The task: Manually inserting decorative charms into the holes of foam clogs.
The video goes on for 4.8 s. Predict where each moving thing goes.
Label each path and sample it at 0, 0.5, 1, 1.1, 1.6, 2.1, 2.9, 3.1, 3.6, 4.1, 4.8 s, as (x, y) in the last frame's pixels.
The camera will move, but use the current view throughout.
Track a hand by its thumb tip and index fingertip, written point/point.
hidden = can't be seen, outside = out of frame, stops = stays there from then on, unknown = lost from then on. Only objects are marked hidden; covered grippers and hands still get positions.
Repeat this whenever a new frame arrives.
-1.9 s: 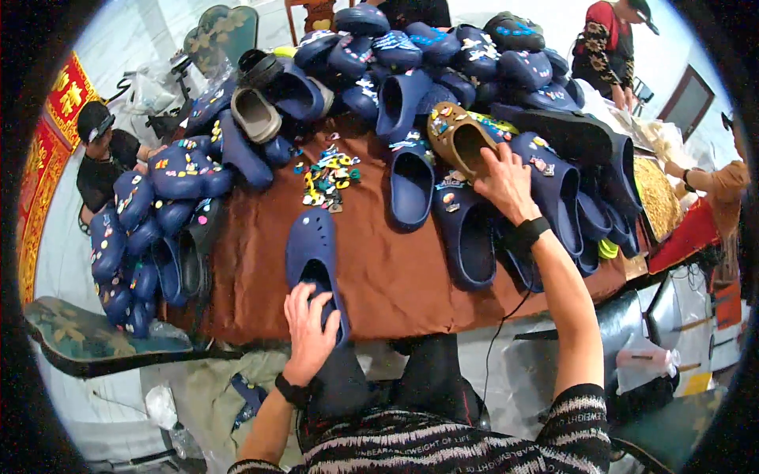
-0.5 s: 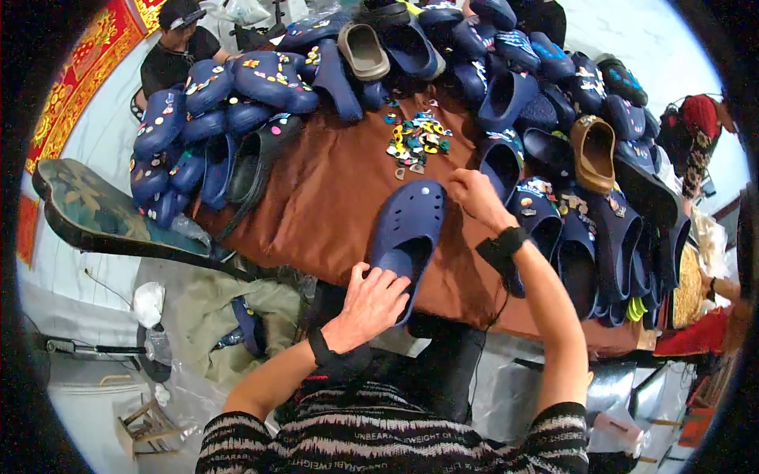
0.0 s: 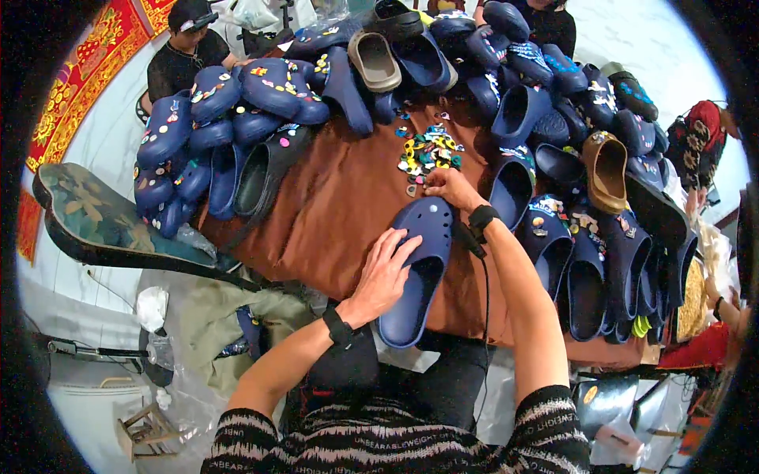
white and blue cartoon charm: hidden hidden hidden hidden hidden (445, 139) (447, 204) (440, 209) stops
left hand: (404, 269)/(418, 239) (401, 272)/(418, 241) (414, 269)/(419, 241) (419, 267)/(416, 241) (427, 256)/(423, 236) (425, 254)/(423, 235) (423, 250)/(422, 233) (423, 249)/(422, 232) (421, 249)/(420, 234) (420, 248)/(420, 232) (420, 237)/(419, 227)
right hand: (426, 190)/(425, 183) (437, 156)/(447, 150) (453, 155)/(448, 160) (452, 158)/(448, 163) (447, 137)/(442, 127) (457, 134)/(451, 135) (456, 215)/(456, 205) (455, 219)/(451, 209) (465, 225)/(449, 214) stops

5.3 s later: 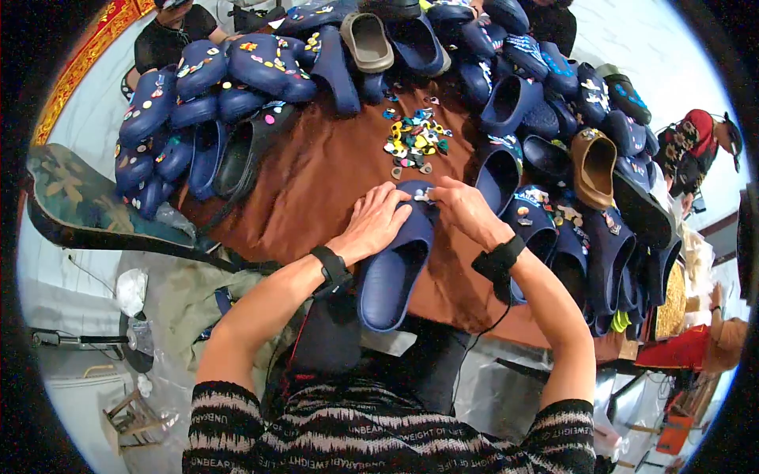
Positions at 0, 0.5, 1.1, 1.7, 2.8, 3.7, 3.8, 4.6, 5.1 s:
white and blue cartoon charm: (421, 196) (427, 194) (404, 197) (414, 193) stops
small brown charm: hidden hidden (421, 168) (426, 175) (424, 224) stops
left hand: (406, 209)/(403, 197) (423, 214)/(417, 194) (398, 225)/(397, 202) (411, 239)/(402, 211) (402, 222)/(402, 207) (412, 236)/(414, 213) (414, 238)/(413, 213) (415, 244)/(415, 220) (418, 244)/(415, 214)
right hand: (442, 207)/(431, 200) (451, 212)/(433, 198) (408, 191)/(413, 199) (425, 177)/(437, 176) (426, 236)/(427, 224) (426, 218)/(422, 217) (426, 204)/(425, 203) (433, 149)/(435, 145) (446, 137)/(449, 135)

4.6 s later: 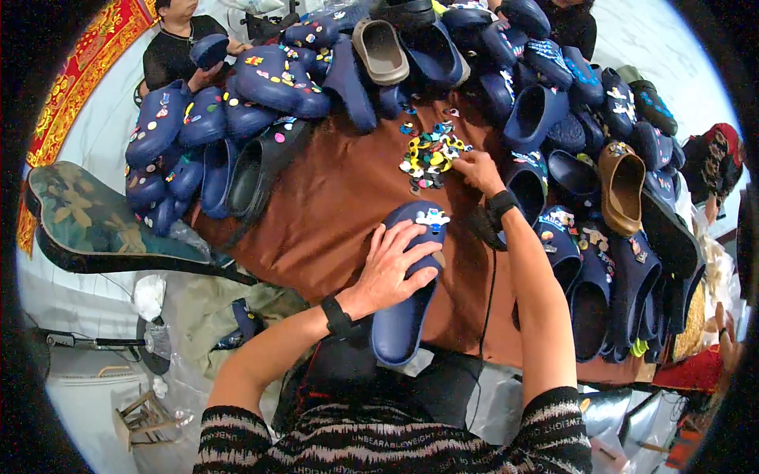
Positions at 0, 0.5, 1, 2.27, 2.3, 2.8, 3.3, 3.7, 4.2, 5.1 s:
small white charm: hidden hidden (453, 226) (444, 245) stops
left hand: (436, 275)/(437, 247) (439, 275)/(437, 242) (437, 272)/(432, 235) (436, 270)/(432, 233) (436, 270)/(432, 233) (436, 270)/(432, 234) (436, 269)/(430, 232) (437, 270)/(432, 233) (443, 273)/(435, 232) (415, 269)/(398, 231)
right hand: (459, 165)/(461, 160) (473, 153)/(475, 151) (460, 224)/(455, 223) (451, 254)/(448, 247) (449, 252)/(448, 246) (449, 251)/(445, 241) (454, 259)/(438, 248) (438, 252)/(440, 247) (466, 165)/(471, 167) (432, 215)/(434, 203)

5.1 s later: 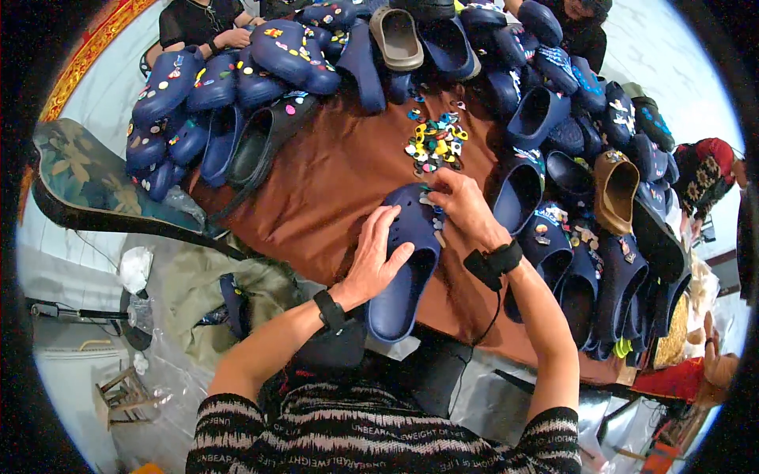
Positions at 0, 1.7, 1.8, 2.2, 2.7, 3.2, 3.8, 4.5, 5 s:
green charm: (426, 193) (407, 206) stops
cream multicolored charm: hidden hidden hidden (460, 149) (436, 169) (366, 183) (362, 186) (418, 202) (411, 205)
left hand: (410, 246)/(395, 208) (406, 244)/(399, 213) (405, 244)/(398, 213) (410, 245)/(403, 213) (405, 240)/(398, 210) (397, 237)/(390, 207) (405, 241)/(402, 221) (405, 241)/(403, 219) (389, 244)/(383, 217)
right hand: (429, 196)/(432, 186) (461, 156)/(462, 149) (458, 153)/(460, 145) (460, 155)/(466, 149) (441, 168)/(440, 163) (413, 201)/(408, 194) (363, 189)/(360, 180) (416, 212)/(415, 202) (420, 208)/(418, 202)

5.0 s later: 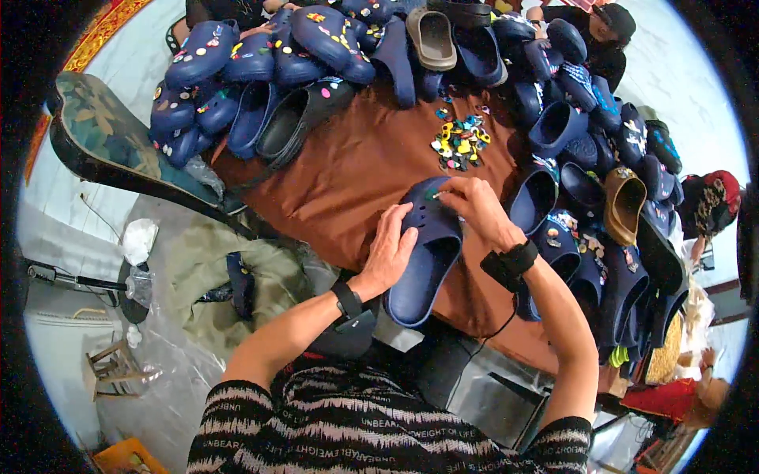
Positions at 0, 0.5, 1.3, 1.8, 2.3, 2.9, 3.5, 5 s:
cream multicolored charm: (438, 196) (415, 209) (419, 212) (426, 210) stops
brown rounded charm: hidden hidden hidden hidden hidden (464, 169) (427, 211) (423, 225)
left hand: (412, 231)/(408, 205) (414, 232)/(408, 204) (415, 232)/(410, 206) (418, 234)/(411, 209) (417, 234)/(412, 211) (418, 233)/(415, 212) (406, 225)/(405, 205) (422, 249)/(420, 215)
right hand: (444, 200)/(442, 195) (429, 211)/(426, 206) (425, 222)/(429, 214) (460, 164)/(456, 158) (452, 176)/(444, 168) (466, 176)/(469, 171) (434, 216)/(429, 207) (468, 232)/(467, 234)

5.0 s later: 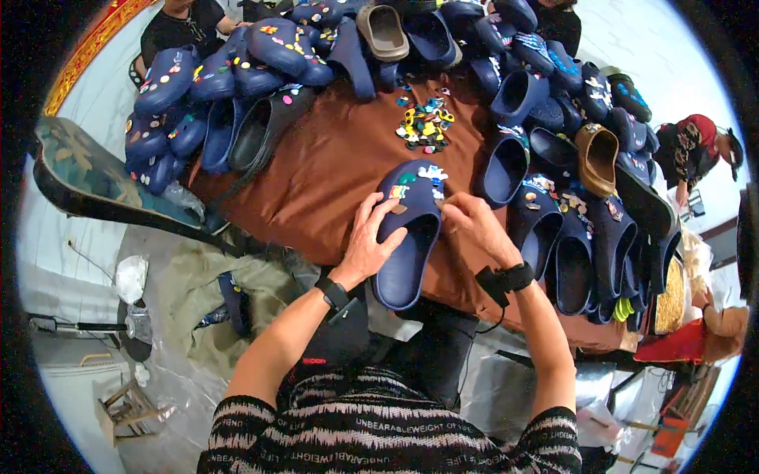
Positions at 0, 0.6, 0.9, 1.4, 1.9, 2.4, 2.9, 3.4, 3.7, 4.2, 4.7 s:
navy foam clog: (408, 233) (421, 232) (484, 210) (553, 173) stops
navy clog with green and white charms: (351, 58) (351, 58) (351, 58) (351, 58) (351, 58) (351, 58) (352, 58) (345, 56) (344, 50) (350, 44) (383, 214)
left hand: (403, 233)/(395, 201) (390, 223)/(387, 200) (390, 222)/(388, 202) (394, 227)/(391, 207) (398, 228)/(396, 211) (375, 167)/(374, 158) (375, 80)/(343, 75) (363, 67)/(347, 67) (340, 48)/(341, 49) (354, 101)/(335, 83) (362, 294)/(365, 266)
right hand: (445, 209)/(445, 211) (444, 229)/(455, 197) (518, 202)/(526, 172) (565, 167)/(575, 159) (490, 183)/(490, 171) (430, 218)/(431, 208) (431, 227)/(432, 214) (428, 226)/(431, 216) (429, 225)/(433, 217) (429, 225)/(430, 214) (442, 206)/(442, 197)

